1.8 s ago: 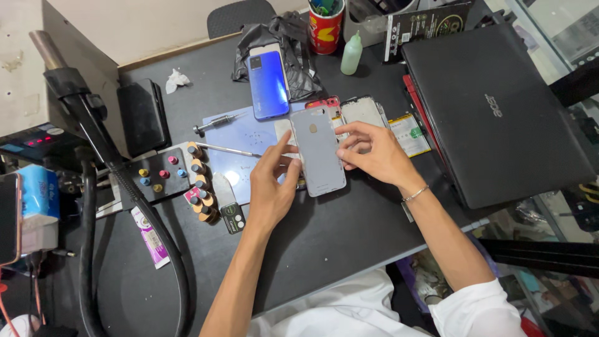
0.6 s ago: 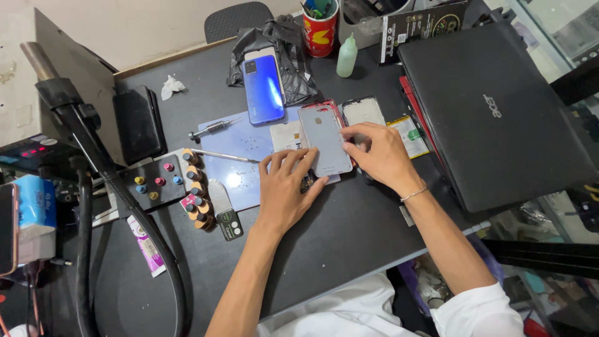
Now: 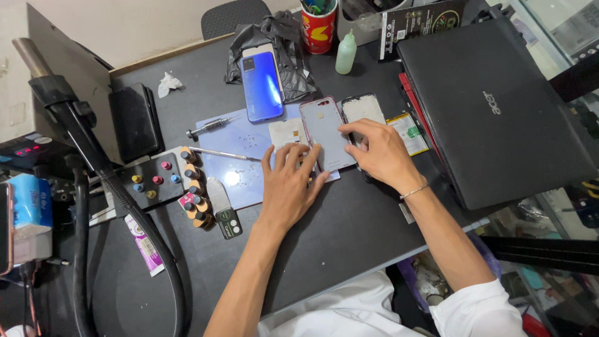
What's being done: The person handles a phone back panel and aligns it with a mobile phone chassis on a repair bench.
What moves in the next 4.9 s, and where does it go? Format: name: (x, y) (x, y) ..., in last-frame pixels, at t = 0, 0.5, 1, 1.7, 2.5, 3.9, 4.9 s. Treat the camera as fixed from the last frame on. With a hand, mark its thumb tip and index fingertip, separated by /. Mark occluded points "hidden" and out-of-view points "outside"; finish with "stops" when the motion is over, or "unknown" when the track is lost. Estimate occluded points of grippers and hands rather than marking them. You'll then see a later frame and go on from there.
phone LCD screen with flex cable: (288, 137) (288, 137) (288, 137) (288, 137) (288, 137) (278, 162) (276, 158)
left hand: (326, 175)/(317, 147) (271, 163)/(270, 153) (272, 167)/(272, 158) (274, 171)/(277, 161) (273, 171)/(274, 161) (266, 170)/(266, 169) (271, 166)/(263, 160)
right hand: (347, 150)/(342, 131) (321, 183)/(317, 159) (315, 192)/(313, 170) (305, 189)/(296, 160) (315, 177)/(317, 167) (308, 200)/(304, 167) (306, 196)/(301, 166)

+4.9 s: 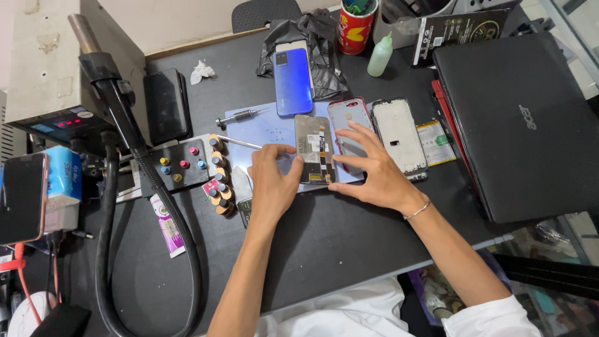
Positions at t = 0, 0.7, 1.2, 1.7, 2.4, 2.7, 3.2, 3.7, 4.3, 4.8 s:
phone LCD screen with flex cable: (314, 150) (315, 135) (317, 135) (320, 134) stops
left hand: (300, 159)/(292, 152) (297, 151)/(293, 141) (298, 152)/(295, 141) stops
right hand: (333, 191)/(331, 161) (337, 172)/(338, 146) (342, 170)/(341, 147) (344, 167)/(344, 147) (346, 164)/(346, 145) (348, 160)/(346, 146) (347, 164)/(347, 145) (346, 168)/(345, 145) (346, 163)/(347, 145) (348, 163)/(349, 144)

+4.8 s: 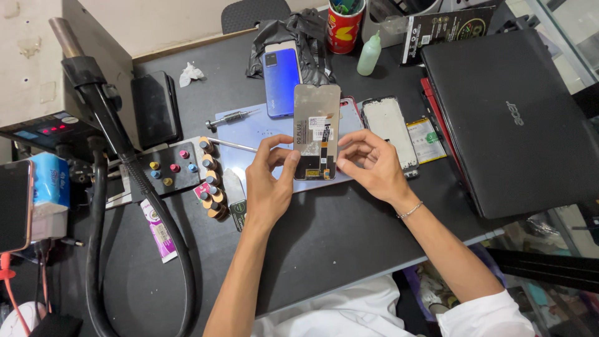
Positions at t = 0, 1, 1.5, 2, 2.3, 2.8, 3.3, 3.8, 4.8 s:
phone LCD screen with flex cable: (315, 132) (306, 129) (322, 133) (325, 131) (326, 130) (330, 127) (336, 122) (338, 121) (334, 123)
left hand: (295, 153)/(291, 141) (283, 148)/(280, 135) (307, 161)/(295, 138) (300, 157)/(297, 136) (295, 154)/(297, 135) (304, 170)/(303, 135) (307, 165)/(308, 149) (306, 169)/(309, 144) (301, 167)/(305, 158)
right hand: (341, 163)/(341, 144) (331, 184)/(325, 167) (336, 164)/(329, 155) (339, 163)/(332, 153) (341, 160)/(335, 151) (343, 156)/(340, 147) (346, 152)/(343, 142) (348, 149)/(345, 140) (346, 151)/(341, 143)

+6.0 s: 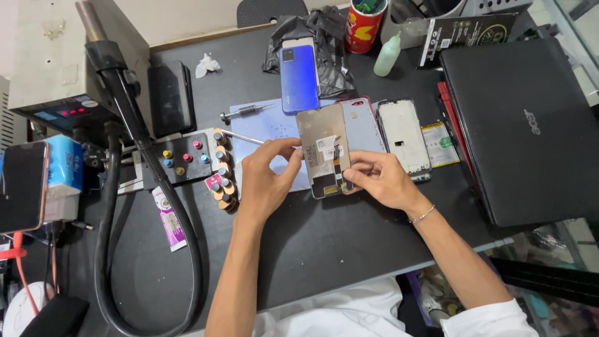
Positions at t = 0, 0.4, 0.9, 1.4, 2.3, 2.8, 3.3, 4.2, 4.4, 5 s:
phone LCD screen with flex cable: (327, 151) (320, 164) (327, 166) (348, 138) (362, 139) (355, 142) (358, 140) (369, 131) stops
left hand: (298, 153)/(297, 141) (284, 143)/(283, 130) (290, 148)/(288, 141) (304, 150)/(301, 148) (324, 158)/(322, 148) (319, 157)/(316, 155) (319, 157)/(316, 154) (325, 164)/(325, 161) stops
right hand: (347, 173)/(337, 162) (343, 183)/(335, 175) (354, 173)/(343, 168) (376, 142)/(380, 126) (365, 151)/(361, 136) (364, 150)/(360, 136) (368, 147)/(362, 134) (382, 139)/(376, 126) (379, 139)/(373, 124) (365, 156)/(374, 115)

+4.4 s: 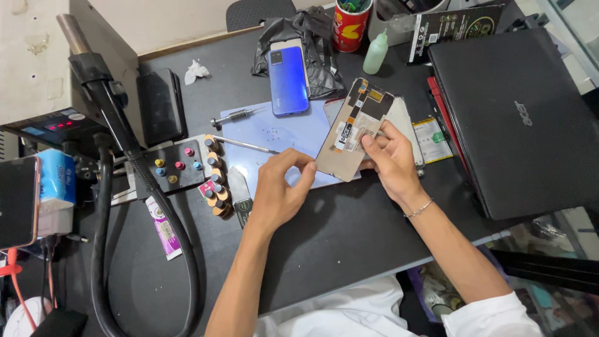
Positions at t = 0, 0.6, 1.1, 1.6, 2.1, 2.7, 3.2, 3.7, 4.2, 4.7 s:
left hand: (312, 166)/(310, 165) (314, 165)/(312, 164) (307, 162)/(306, 164) (303, 166)/(304, 161) (311, 167)/(308, 166) (311, 168)/(305, 166) (287, 159)/(283, 164) (321, 168)/(320, 159) (321, 169)/(318, 158) (316, 166)/(318, 156)
right hand: (365, 137)/(359, 122) (352, 154)/(359, 113) (351, 155)/(358, 117) (352, 155)/(360, 115) (347, 159)/(356, 119) (346, 159)/(355, 119) (356, 152)/(363, 113) stops

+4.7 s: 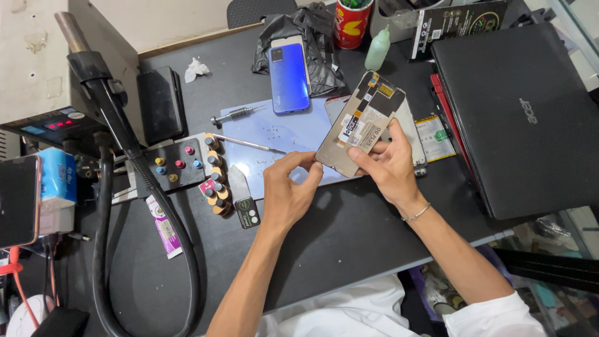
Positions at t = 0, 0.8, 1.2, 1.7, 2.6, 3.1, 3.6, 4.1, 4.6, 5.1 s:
left hand: (317, 165)/(318, 155) (314, 161)/(318, 151) (317, 164)/(317, 153) (313, 162)/(313, 156) (314, 160)/(312, 161) (314, 164)/(311, 165) (283, 157)/(281, 156) (303, 161)/(304, 152) (310, 167)/(311, 161) (311, 168)/(311, 162)

